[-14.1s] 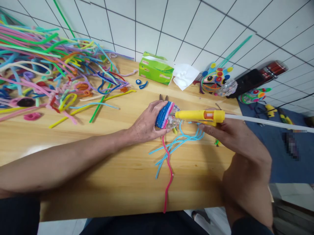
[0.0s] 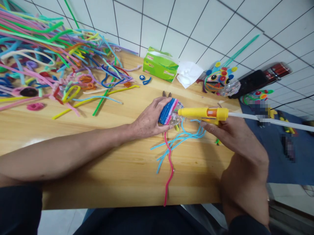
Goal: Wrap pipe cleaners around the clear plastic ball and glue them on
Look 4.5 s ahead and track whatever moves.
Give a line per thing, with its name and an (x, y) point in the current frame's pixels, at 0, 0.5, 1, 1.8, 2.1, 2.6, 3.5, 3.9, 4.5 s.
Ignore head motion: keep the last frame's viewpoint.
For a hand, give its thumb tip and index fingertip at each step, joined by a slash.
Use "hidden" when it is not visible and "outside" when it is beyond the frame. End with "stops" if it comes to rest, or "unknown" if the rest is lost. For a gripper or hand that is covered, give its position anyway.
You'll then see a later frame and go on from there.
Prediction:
right hand: (200, 122)/(205, 129) (200, 122)/(210, 131) (200, 124)/(211, 133) (200, 123)/(214, 132) stops

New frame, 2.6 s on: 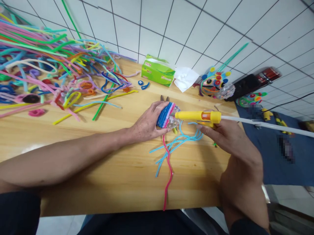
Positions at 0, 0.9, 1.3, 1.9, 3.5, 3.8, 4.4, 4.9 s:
yellow hot glue gun: (200, 117) (201, 116) (197, 119) (198, 117) (204, 104) stops
right hand: (196, 125)/(210, 134) (195, 125)/(210, 134) (195, 127)/(210, 136) (197, 125)/(211, 134) (199, 108)/(200, 107) (204, 113)/(205, 110) (182, 110)/(177, 109) (183, 115)/(187, 117)

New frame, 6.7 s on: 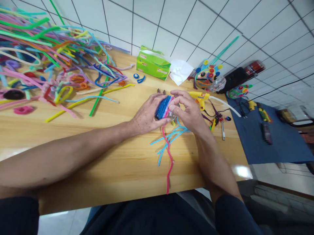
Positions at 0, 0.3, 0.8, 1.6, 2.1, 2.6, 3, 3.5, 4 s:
left hand: (169, 121)/(169, 97) (169, 121)/(169, 97) (168, 115)/(169, 98) (167, 112)/(170, 99) stops
right hand: (169, 106)/(169, 108) (168, 107)/(169, 107) (172, 105)/(173, 102) (169, 106)/(171, 104) (170, 107)/(170, 104) (171, 108)/(170, 104) (171, 108)/(171, 103) (172, 111)/(171, 110) (171, 112)/(168, 110)

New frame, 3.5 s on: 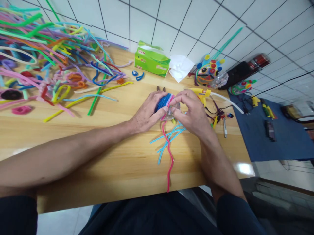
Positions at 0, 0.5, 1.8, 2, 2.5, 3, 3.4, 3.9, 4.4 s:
left hand: (168, 109)/(169, 95) (166, 108)/(170, 96) (159, 113)/(158, 115) (159, 112)/(158, 114) (160, 112)/(158, 113) (164, 105)/(163, 102) (163, 106)/(164, 102) (162, 104)/(164, 103) (163, 107)/(165, 103)
right hand: (172, 109)/(170, 107) (171, 109)/(168, 108) (164, 114)/(167, 101) (163, 113)/(167, 101) (163, 114)/(167, 100) (164, 116)/(167, 100) stops

